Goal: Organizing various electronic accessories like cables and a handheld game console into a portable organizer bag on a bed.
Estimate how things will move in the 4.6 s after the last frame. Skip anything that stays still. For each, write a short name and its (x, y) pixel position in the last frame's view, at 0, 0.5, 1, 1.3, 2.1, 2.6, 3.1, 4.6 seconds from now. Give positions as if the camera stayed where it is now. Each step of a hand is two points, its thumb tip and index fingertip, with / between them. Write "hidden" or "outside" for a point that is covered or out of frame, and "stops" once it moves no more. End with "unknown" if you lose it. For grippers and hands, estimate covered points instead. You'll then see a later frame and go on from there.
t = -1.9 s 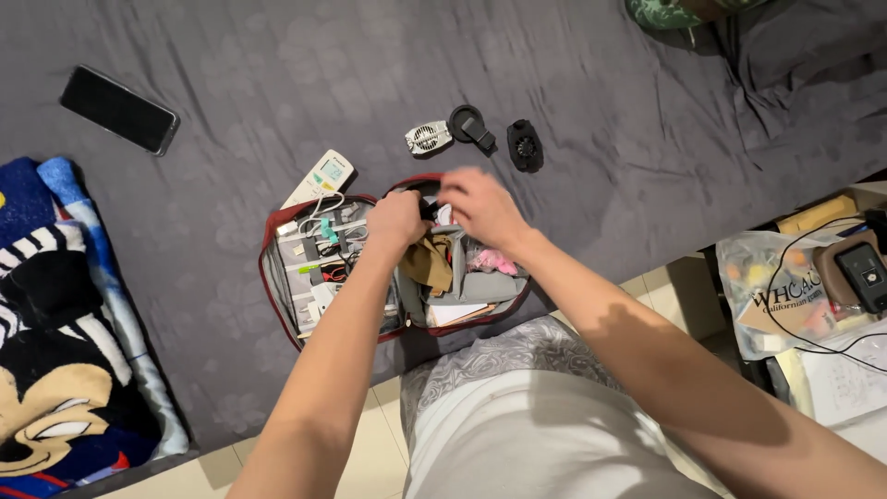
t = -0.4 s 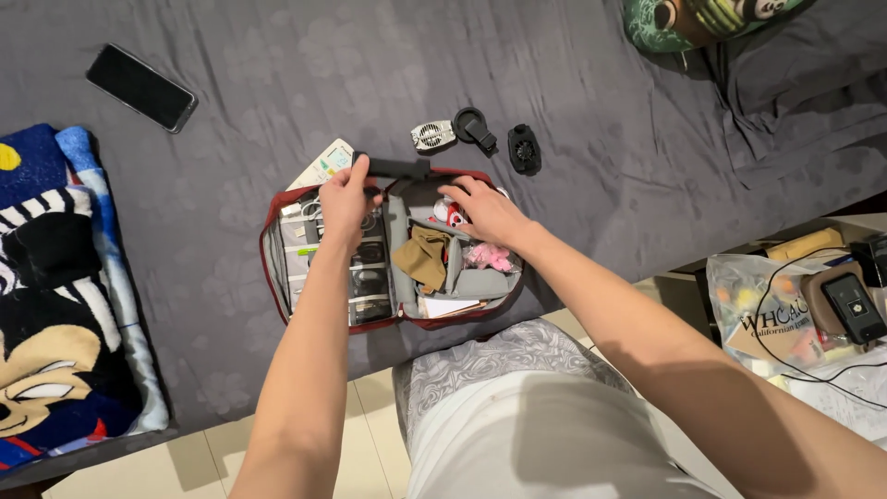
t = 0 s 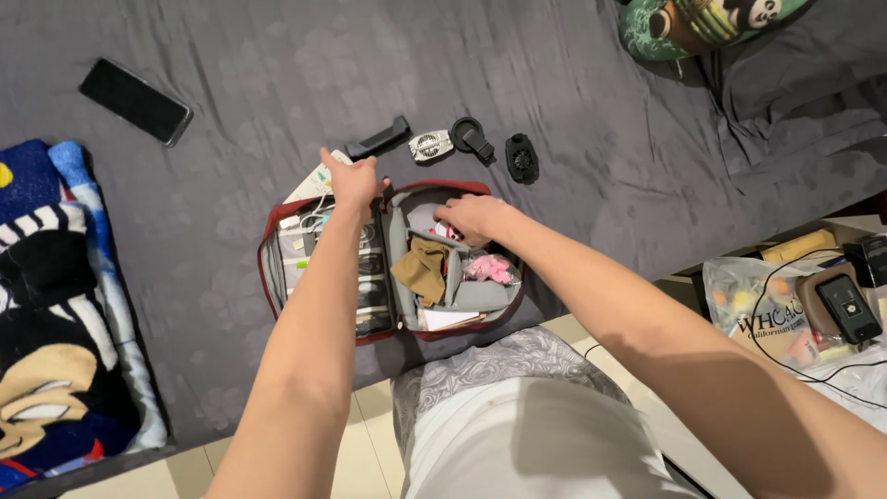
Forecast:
red handheld game console: (448, 229) (462, 246) (454, 213) (463, 209) (452, 214) (481, 209) (534, 165) (213, 294)
small white round disc: hidden hidden hidden hidden (512, 208) (520, 189) stops
left hand: (374, 158)/(324, 153) (399, 179)/(394, 149) (401, 200)/(401, 181) (439, 226)/(430, 202) (431, 214)/(425, 201) (479, 199)/(465, 170) (429, 136)/(401, 126) (197, 268)/(166, 236)
right hand: (465, 246)/(441, 219) (471, 260)/(466, 246) (457, 228)/(461, 202) (469, 207)/(472, 185) (490, 201)/(491, 201) (526, 162)/(513, 152) (536, 175)/(547, 154) (308, 255)/(305, 227)

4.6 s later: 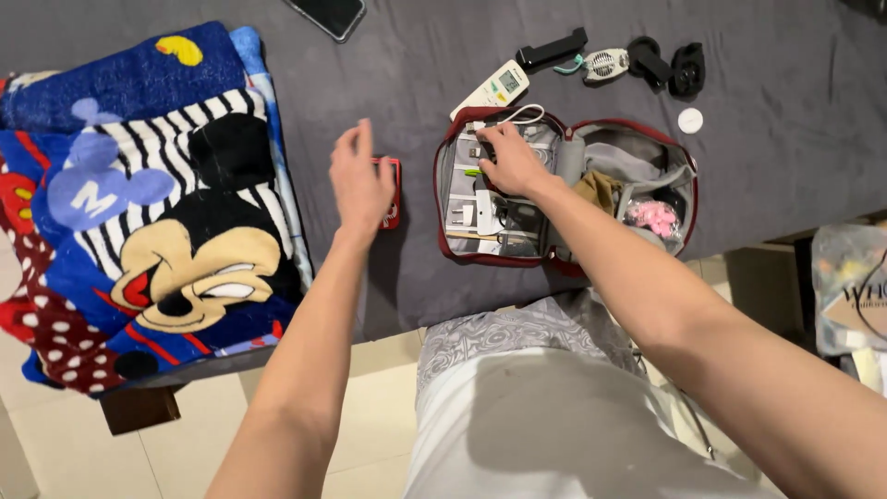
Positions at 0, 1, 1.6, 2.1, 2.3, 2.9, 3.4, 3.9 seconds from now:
red handheld game console: (387, 193) (368, 197) stops
white USB cable: (478, 151) (478, 151) (478, 151) (471, 186) (465, 186) (452, 188) (474, 178) (477, 180)
left hand: (383, 162)/(364, 123) (467, 209)/(456, 191) (481, 192)/(472, 183) (455, 187)/(451, 183) (446, 186)/(444, 186) (425, 186)/(418, 190) (462, 186)/(462, 168) (463, 190)/(457, 186)
right hand: (482, 162)/(479, 134) (514, 177)/(514, 162) (521, 178)/(517, 169) (521, 179)/(517, 168) (509, 185)/(509, 171) (495, 181)/(507, 172) stops

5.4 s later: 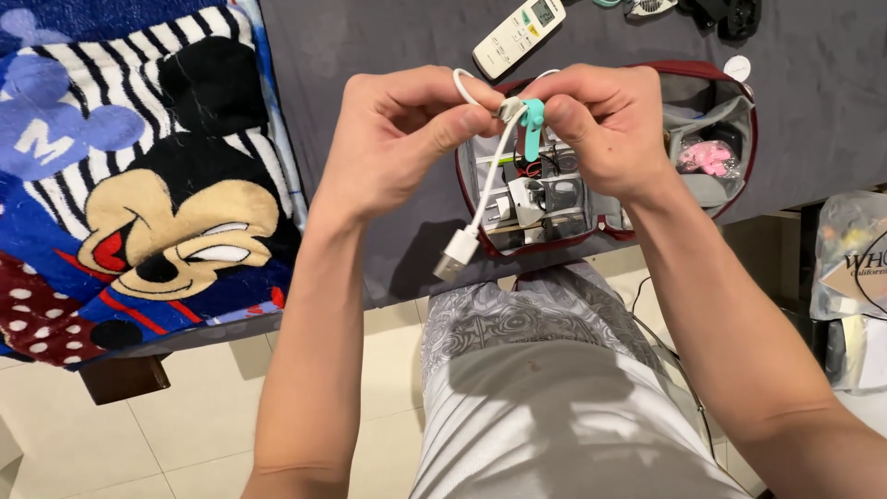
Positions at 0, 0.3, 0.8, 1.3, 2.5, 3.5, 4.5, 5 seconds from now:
red handheld game console: (391, 155) (391, 155) (391, 155) (391, 155) (448, 100) (436, 96) (446, 132) (464, 135)
white USB cable: (504, 125) (510, 126) (514, 132) (476, 109) (499, 77) (507, 85) (519, 114) (529, 114)
teal cable tie: (532, 122) (533, 127) (530, 132) (500, 116) (538, 94) (531, 101) (532, 117) (550, 121)
left hand: (487, 115)/(499, 106) (494, 114)/(506, 109) (514, 137)/(506, 117) (444, 83)/(454, 69) (451, 133)/(410, 48) (431, 113)/(421, 48) (436, 171)/(447, 70) (465, 174)/(458, 66)
right hand: (546, 105)/(518, 108) (552, 113)/(520, 105) (548, 121)/(516, 110) (508, 106)/(492, 88) (505, 87)/(507, 87) (502, 93)/(514, 90) (501, 116)/(506, 133) (539, 88)/(524, 116)

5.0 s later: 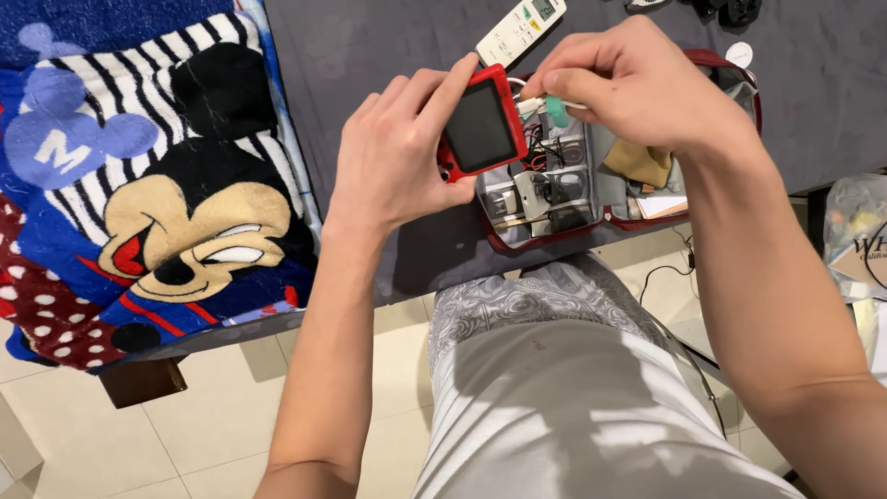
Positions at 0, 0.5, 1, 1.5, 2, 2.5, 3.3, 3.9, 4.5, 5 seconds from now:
red handheld game console: (471, 128) (455, 128) (443, 180) (435, 231) stops
white USB cable: (535, 103) (510, 89) (474, 114) (417, 141) (416, 147) (410, 159) (403, 169) (408, 175) (407, 172) (411, 169)
teal cable tie: (556, 109) (514, 97) (467, 122) (421, 155) (418, 162) (417, 170) (396, 162) (402, 170) (397, 168) (404, 170)
white USB wall charger: (524, 197) (524, 197) (524, 197) (524, 197) (524, 197) (524, 197) (515, 205) (512, 175) (509, 134) (526, 118)
left hand: (474, 164)/(465, 58) (460, 176)/(450, 82) (468, 209)/(431, 111) (420, 169)/(423, 177) (425, 168)/(425, 156) (426, 174)/(420, 169) (389, 166)/(404, 163) (402, 168)/(405, 170) (402, 174)/(401, 160) (418, 170)/(419, 166)
right hand: (545, 77)/(530, 105) (518, 99)/(503, 77) (474, 127)/(471, 98) (423, 159)/(428, 134) (427, 165)/(432, 144) (435, 173)/(437, 154) (511, 198)/(507, 189) (505, 205)/(499, 191) (525, 117)/(506, 110) (536, 117)/(527, 117)

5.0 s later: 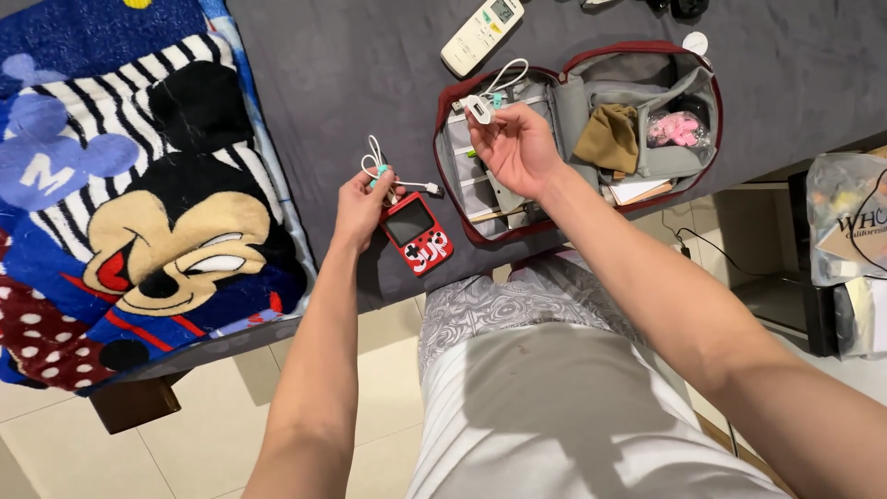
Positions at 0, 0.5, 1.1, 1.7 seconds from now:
white USB cable: (383, 171) (361, 171) (371, 184) (392, 188)
teal cable tie: (380, 175) (366, 144) (347, 101) (400, 122)
white USB wall charger: (478, 109) (500, 97) (523, 97) (482, 126)
left hand: (391, 173)/(393, 170) (377, 156)/(340, 133) (358, 108)/(346, 99) (399, 188)/(389, 186)
right hand: (496, 112)/(487, 113) (516, 103)/(505, 102) (537, 106)/(525, 105) (492, 125)/(483, 115)

